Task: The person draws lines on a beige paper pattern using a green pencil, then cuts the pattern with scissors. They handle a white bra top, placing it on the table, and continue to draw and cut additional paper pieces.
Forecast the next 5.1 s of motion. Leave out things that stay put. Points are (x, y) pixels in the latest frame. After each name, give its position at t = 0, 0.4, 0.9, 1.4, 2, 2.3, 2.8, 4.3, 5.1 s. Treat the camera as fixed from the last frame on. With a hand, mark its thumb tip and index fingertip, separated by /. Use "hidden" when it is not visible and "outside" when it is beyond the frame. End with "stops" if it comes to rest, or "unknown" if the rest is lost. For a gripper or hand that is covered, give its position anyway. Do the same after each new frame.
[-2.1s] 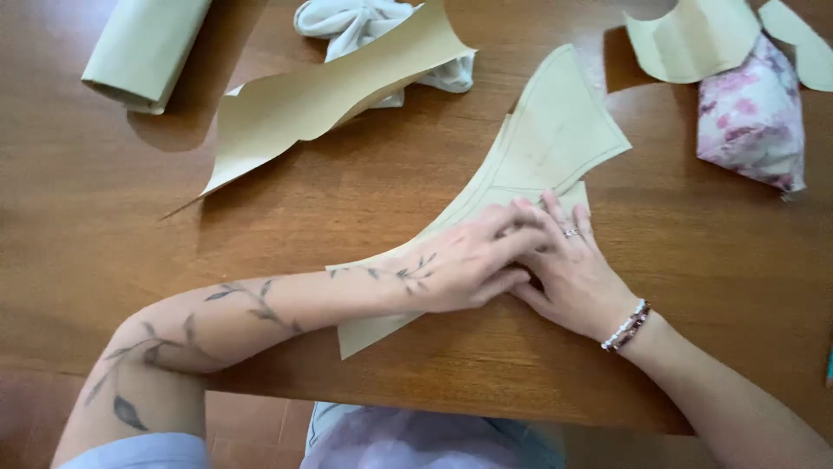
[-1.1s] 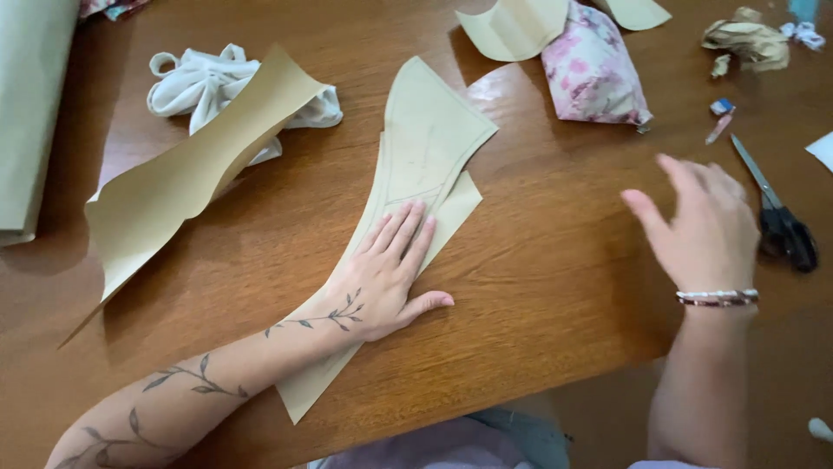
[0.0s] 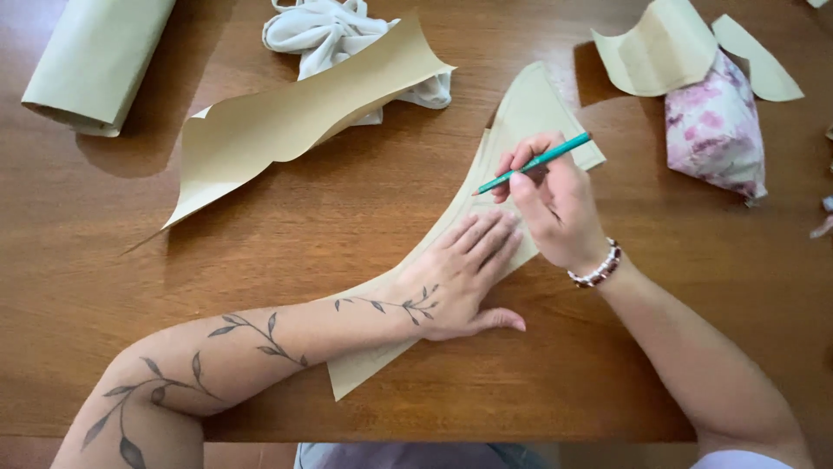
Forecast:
green pencil: (534, 163) (505, 149) (501, 146) (500, 150) (490, 167) (481, 177) (467, 193) (620, 164) (619, 158)
left hand: (525, 329)/(520, 233) (522, 324)/(515, 222) (523, 322)/(515, 221) (523, 323)/(514, 222) (525, 320)/(516, 222) (523, 322)/(517, 229) (519, 319)/(510, 247) (532, 237)/(525, 226) (503, 221)/(510, 217)
right hand: (515, 172)/(516, 170) (501, 169)/(505, 166) (500, 166)/(505, 162) (499, 168)/(504, 165) (489, 187)/(492, 184) (480, 200)/(482, 195) (461, 217)/(466, 215) (596, 172)/(595, 178) (586, 172)/(591, 173)

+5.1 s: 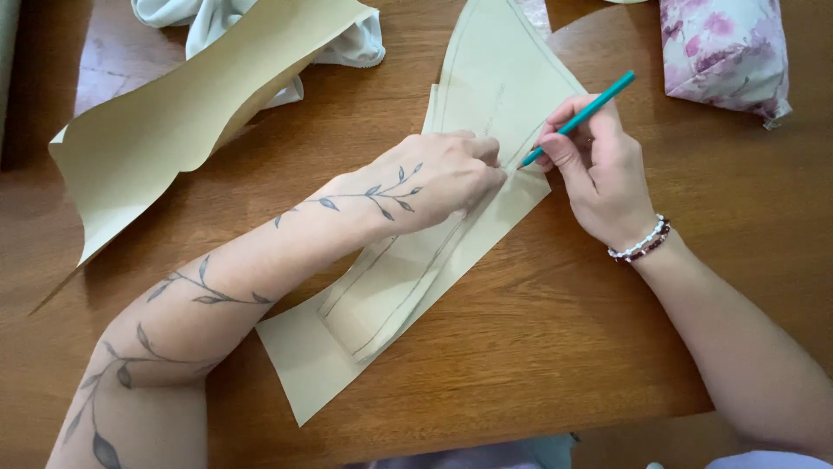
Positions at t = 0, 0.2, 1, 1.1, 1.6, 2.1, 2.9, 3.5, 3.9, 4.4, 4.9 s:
green pencil: (577, 120) (578, 120) (559, 136) (552, 142) (513, 187) (587, 150) (525, 120) (525, 123) (553, 150) (500, 205) (489, 214)
left hand: (460, 200)/(468, 195) (449, 211)/(468, 195) (460, 216)/(504, 183) (457, 217)/(501, 180) (455, 238)/(495, 204) (449, 226)/(497, 182) (441, 258)/(452, 215) (361, 347)/(414, 254) (365, 352)/(412, 255) (361, 337)/(430, 257) (361, 339)/(432, 256)
right hand: (548, 132)/(555, 130) (547, 129)/(555, 129) (527, 147)/(538, 146) (523, 152)/(531, 150) (476, 203)/(485, 194) (565, 155)/(555, 166) (519, 141)/(512, 150) (514, 143)/(512, 150) (533, 160)/(533, 173) (476, 216)/(490, 207) (466, 224)/(480, 215)

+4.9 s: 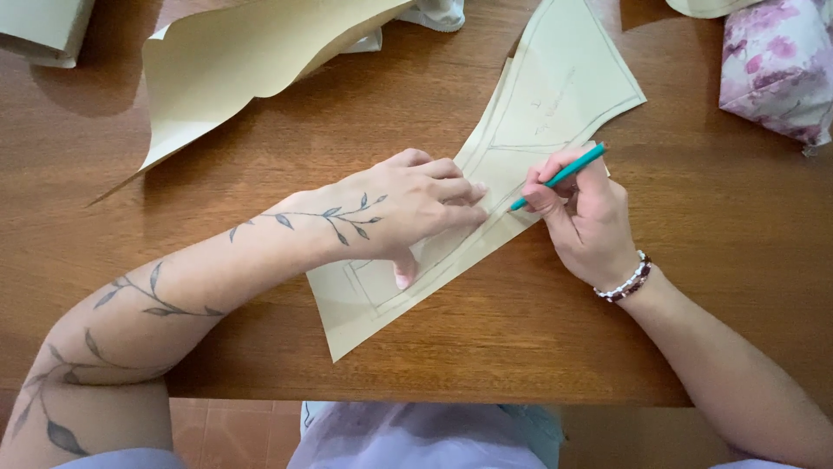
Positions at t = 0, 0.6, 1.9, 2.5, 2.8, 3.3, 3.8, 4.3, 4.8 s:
green pencil: (556, 179) (526, 206) (440, 283) (412, 304) (408, 309) (521, 140) (505, 140) (499, 132) (463, 159)
left hand: (397, 289)/(483, 218) (397, 290)/(474, 217) (395, 292)/(471, 227) (413, 258)/(475, 223) (400, 265)/(477, 222) (399, 289)/(478, 218) (448, 364)/(451, 255) (457, 372)/(443, 253) (459, 375)/(442, 254)
right hand: (531, 185)/(546, 179) (498, 220)/(510, 208) (410, 304)/(425, 290) (385, 325)/(399, 309) (382, 336)/(396, 318) (507, 154)/(510, 158) (493, 152)/(511, 169) (479, 144)/(489, 163) (446, 164)/(459, 158)

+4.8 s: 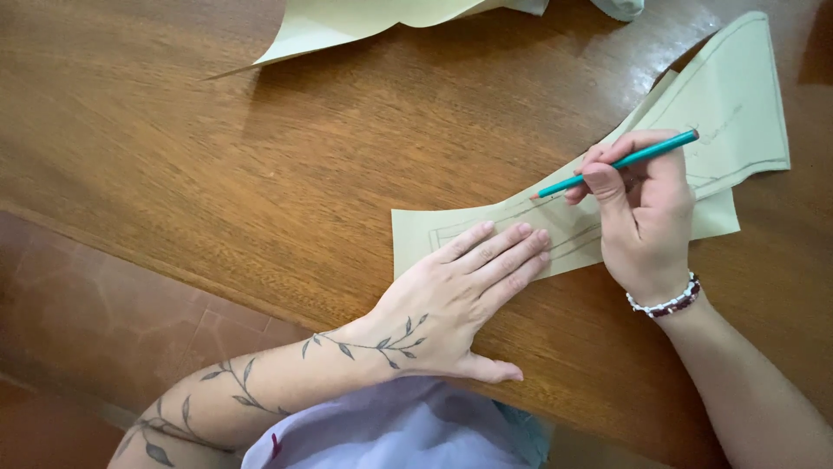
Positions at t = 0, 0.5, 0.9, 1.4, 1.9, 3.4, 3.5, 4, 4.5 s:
green pencil: (616, 164) (579, 188) (552, 199) (511, 217) (504, 224) (503, 226) (521, 210) (585, 175) (551, 311)
left hand: (525, 381)/(548, 255) (521, 388)/(545, 250) (515, 392)/(540, 254) (510, 393)/(539, 260) (509, 391)/(533, 264) (508, 391)/(527, 267) (508, 393)/(538, 258) (498, 276)/(513, 268) (460, 256)/(485, 254)
right hand: (595, 163)/(608, 162) (556, 188)/(573, 185) (528, 197)/(542, 196) (495, 221)/(503, 215) (485, 232)/(497, 223) (479, 234)/(486, 232) (495, 212)/(508, 208) (567, 171)/(583, 167) (521, 311)/(531, 307)

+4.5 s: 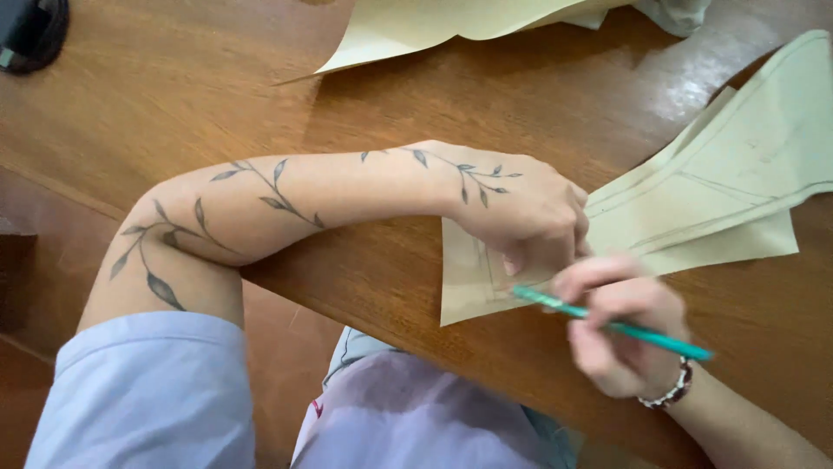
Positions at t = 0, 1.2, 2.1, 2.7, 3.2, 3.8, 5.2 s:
green pencil: (612, 324) (545, 283) (556, 292) (561, 300) (546, 284) (549, 286) (725, 224)
left hand: (508, 265)/(535, 264) (513, 261)/(541, 255) (507, 260)/(549, 254) (500, 263)/(551, 256) (505, 264)/(552, 260) (513, 268)/(546, 256) (630, 287)/(601, 246)
right hand: (579, 323)/(590, 319) (528, 274)/(533, 284) (531, 291)/(540, 293) (537, 300)/(541, 305) (526, 283)/(531, 286) (532, 281)/(535, 288) (718, 227)/(703, 195)

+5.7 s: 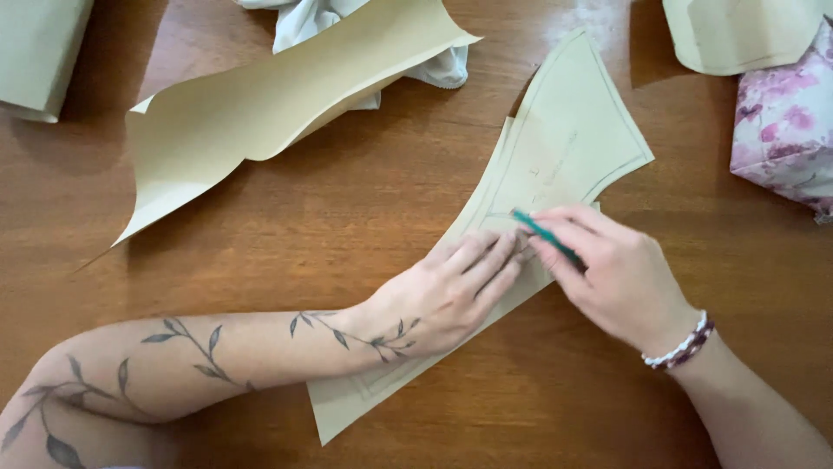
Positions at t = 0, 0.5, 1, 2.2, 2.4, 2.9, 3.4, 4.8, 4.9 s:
green pencil: (551, 240) (577, 166) (564, 153) (638, 270) (632, 316) (618, 333) (619, 340) (614, 223) (614, 223)
beige curved paper pattern with pencil outline: (513, 218) (513, 218) (515, 220) (512, 267) stops
plain beige paper sheet: (462, 328) (462, 328) (461, 326) (416, 228) stops
left hand: (491, 295)/(520, 253) (490, 287)/(513, 250) (487, 281)/(517, 252) (473, 366)/(526, 314) (468, 369)/(526, 316) (464, 377)/(526, 318) stops
right hand: (535, 245)/(528, 221) (535, 194)/(545, 182) (565, 182)/(539, 187) (593, 281)/(587, 278) (565, 315)/(575, 317) (557, 337)/(562, 339) (558, 346)/(565, 349) (550, 228)/(564, 228) (549, 226)/(564, 228)

